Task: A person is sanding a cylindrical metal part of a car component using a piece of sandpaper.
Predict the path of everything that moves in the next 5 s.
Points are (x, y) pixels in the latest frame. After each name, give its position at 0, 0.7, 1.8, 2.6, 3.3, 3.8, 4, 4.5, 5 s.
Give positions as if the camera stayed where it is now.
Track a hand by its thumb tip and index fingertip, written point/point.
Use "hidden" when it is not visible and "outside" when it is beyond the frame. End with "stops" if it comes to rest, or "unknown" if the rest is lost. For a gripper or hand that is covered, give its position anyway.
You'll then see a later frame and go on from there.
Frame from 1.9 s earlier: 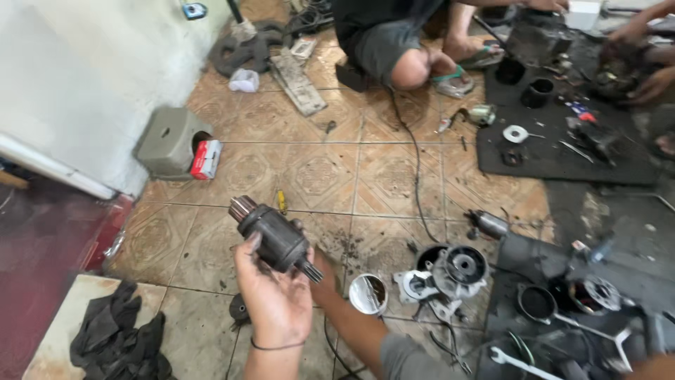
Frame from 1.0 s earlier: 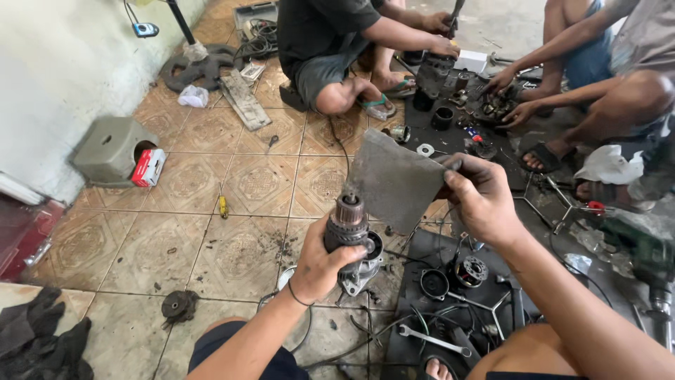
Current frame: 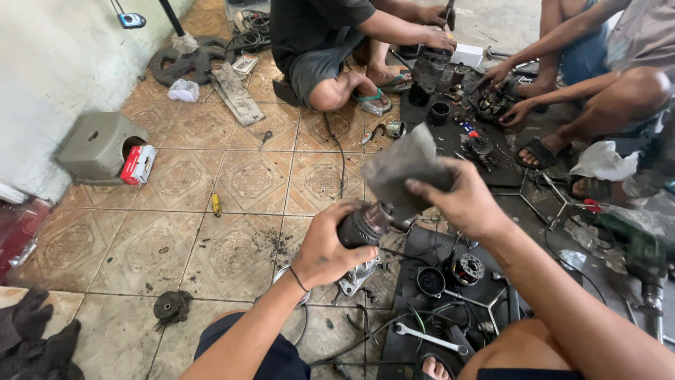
dark cylindrical motor armature: (364, 226) (359, 249) (360, 265) (351, 265) (359, 267) (365, 266) (360, 264) (367, 265) (369, 256)
gray sandpaper sheet: (405, 173) (420, 247) (421, 286) (373, 272) hidden hidden hidden hidden hidden
left hand: (378, 253)/(372, 223) (373, 277)/(365, 238) (363, 292)/(364, 248) (347, 289)/(346, 259) (359, 294)/(354, 275) (364, 289)/(354, 266) (360, 292)/(356, 274) (366, 289)/(353, 273) (357, 270)/(358, 253)
right hand: (397, 192)/(399, 177) (427, 216)/(393, 245) (384, 294)/(379, 231) (365, 282)/(373, 274) (381, 275)/(378, 270) (388, 275)/(386, 266) (388, 271)/(381, 265) (391, 270)/(388, 265) (388, 266)/(389, 255)

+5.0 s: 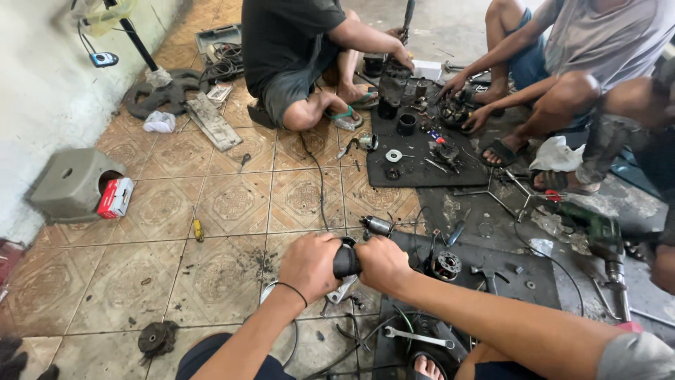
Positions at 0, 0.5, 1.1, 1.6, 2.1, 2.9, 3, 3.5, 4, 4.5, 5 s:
dark cylindrical motor armature: (345, 261) (324, 260) (312, 269) (305, 261) (300, 245) (304, 238) (305, 231) (307, 231) (297, 232) (309, 251) (299, 258)
gray sandpaper sheet: hidden (355, 313) (348, 325) (343, 319) (360, 301) (353, 299) (341, 286) (342, 296) (344, 306) (346, 318) (348, 327)
left hand: (335, 274)/(334, 258) (320, 254)/(331, 223) (324, 277)/(327, 244) (309, 266)/(315, 248) (292, 227)/(297, 218) (308, 217)/(310, 211) (317, 213)/(312, 207) (316, 211)/(311, 209) (299, 206)/(292, 202) (309, 241)/(312, 232) (300, 251)/(304, 245)
right hand: (366, 270)/(366, 260) (331, 313)/(329, 305) (320, 321)/(311, 297) (314, 306)/(321, 303) (318, 298)/(322, 280) (298, 284)/(321, 264) (311, 270)/(327, 258) (318, 262)/(332, 261) (310, 266)/(321, 260) (303, 301)/(313, 274) (304, 321)/(307, 298)

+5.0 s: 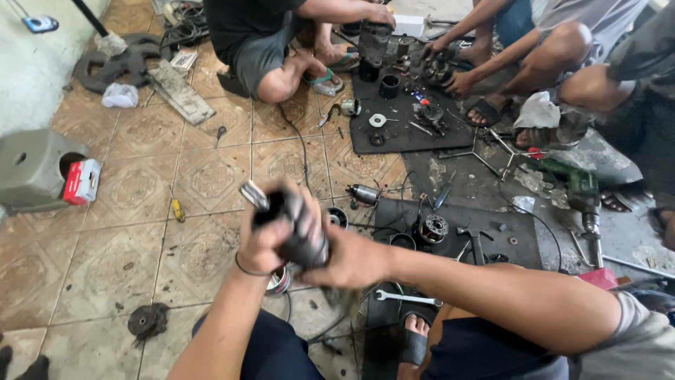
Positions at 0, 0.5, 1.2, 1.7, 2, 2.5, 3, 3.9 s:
dark cylindrical motor armature: (291, 230) (274, 207) (296, 214) (269, 195) (265, 198) (273, 199) (286, 202) (292, 204)
gray sandpaper sheet: (346, 296) (357, 249) (348, 275) (413, 222) (455, 210) (453, 204) (457, 202) (469, 195)
left hand: (292, 223)/(296, 216) (258, 177)/(260, 174) (298, 193)/(299, 184) (253, 162)/(255, 169) (250, 165)/(254, 173) (259, 170)/(261, 175) (272, 172)/(272, 175) (282, 174)/(285, 178)
right hand: (301, 293)/(302, 270) (321, 262)/(330, 250) (303, 257)/(319, 244) (372, 230)/(385, 203) (419, 209)/(436, 194) (421, 203)/(431, 186) (427, 200)/(445, 168) (456, 187)/(452, 156)

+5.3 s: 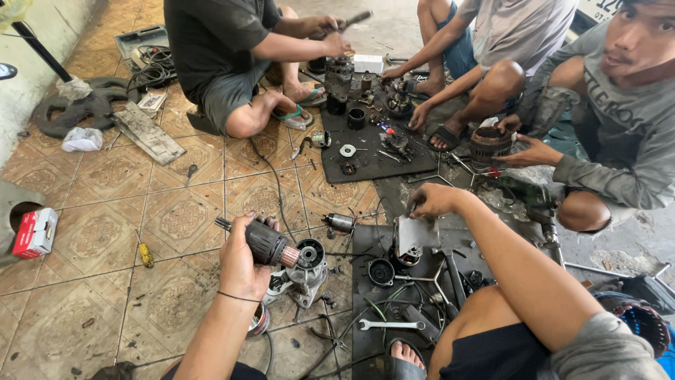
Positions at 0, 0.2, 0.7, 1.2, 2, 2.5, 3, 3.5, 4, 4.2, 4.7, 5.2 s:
dark cylindrical motor armature: (264, 243) (265, 243) (266, 243) (267, 242) (283, 228) (284, 230) (286, 233) (288, 235) (288, 235) (287, 235) (284, 232) (276, 216)
gray sandpaper sheet: (416, 231) (417, 233) (427, 237) (412, 228) (411, 231) (411, 234) (415, 231) (414, 229) (410, 213) (384, 235) hidden hidden
left hand: (256, 213)/(257, 219) (257, 213)/(258, 220) (258, 212)/(260, 218) (259, 215)/(261, 216) (269, 210)/(276, 217) (269, 214)/(277, 218) (272, 215)/(277, 220) (271, 216)/(274, 221) (278, 216)/(275, 225) (280, 213)/(278, 222) (280, 213)/(276, 220) (275, 201)/(261, 200)
right hand: (408, 217)/(407, 211) (409, 227)/(407, 220) (416, 225)/(420, 212) (413, 209)/(414, 205) (412, 216)/(416, 208) (410, 220)/(414, 219) (415, 218)/(417, 207) (417, 216)/(418, 208) (417, 199)/(421, 198) (411, 204)/(412, 198) (316, 245)/(302, 203) (278, 242)/(278, 200)

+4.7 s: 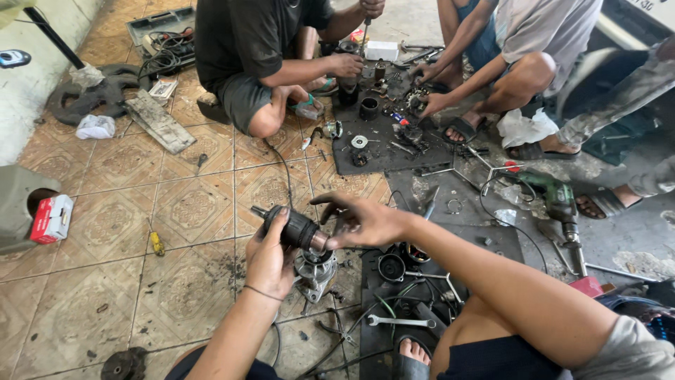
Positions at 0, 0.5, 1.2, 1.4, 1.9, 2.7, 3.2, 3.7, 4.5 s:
dark cylindrical motor armature: (294, 228) (286, 212) (281, 231) (299, 252) (308, 333) (308, 321) (315, 329) (318, 330) (325, 325)
small white grease tub: (265, 311) (265, 311) (265, 311) (265, 311) (265, 311) (273, 316) (292, 326) (300, 329) (298, 328)
left hand: (290, 209)/(286, 215) (285, 197)/(271, 195) (293, 222)/(285, 219) (253, 244)/(244, 266) (241, 294)/(230, 286) (270, 342)/(269, 296) (289, 321)/(293, 304) (304, 309)/(307, 304) (299, 325)/(305, 310)
right hand: (328, 244)/(313, 199) (288, 240)/(289, 195) (286, 252)/(287, 221) (297, 270)/(306, 246) (297, 349)/(315, 327) (302, 334)/(316, 315) (316, 344)/(320, 314) (315, 344)/(329, 325) (317, 330)/(337, 325)

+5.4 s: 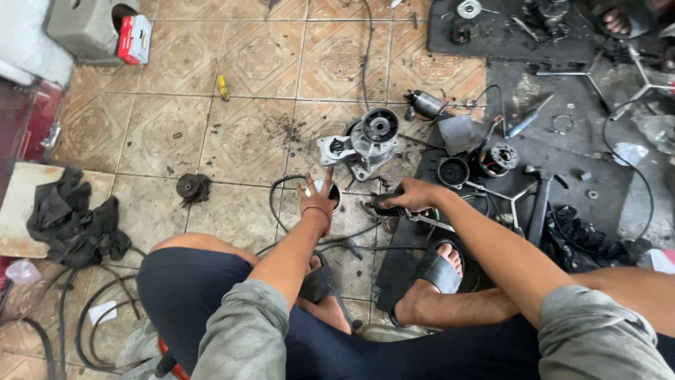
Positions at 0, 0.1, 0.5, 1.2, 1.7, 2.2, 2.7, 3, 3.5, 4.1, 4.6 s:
dark cylindrical motor armature: (389, 205) (395, 206) (404, 208) (400, 207) (377, 195) (384, 159) (391, 150) (395, 137) (409, 120) (413, 116) (413, 110)
small white grease tub: (323, 196) (326, 197) (337, 196) (321, 201) stops
left hand: (321, 222)/(337, 198) (331, 213)/(339, 193) (327, 234)/(335, 212) (330, 184)/(338, 193) (337, 142)/(321, 164) (332, 124)/(327, 142) (332, 128)/(328, 134) (331, 118)/(334, 120) (351, 137)/(348, 102) (316, 96)/(346, 80) (327, 116)/(332, 65)
right hand: (385, 203)/(401, 207) (385, 211)/(399, 203) (395, 211)/(411, 208) (395, 204)/(403, 206) (369, 192)/(372, 192) (381, 159)/(379, 155) (384, 154)/(377, 144) (392, 150)/(385, 130) (400, 133)/(396, 111) (408, 126)/(402, 103) (405, 121)/(401, 98)

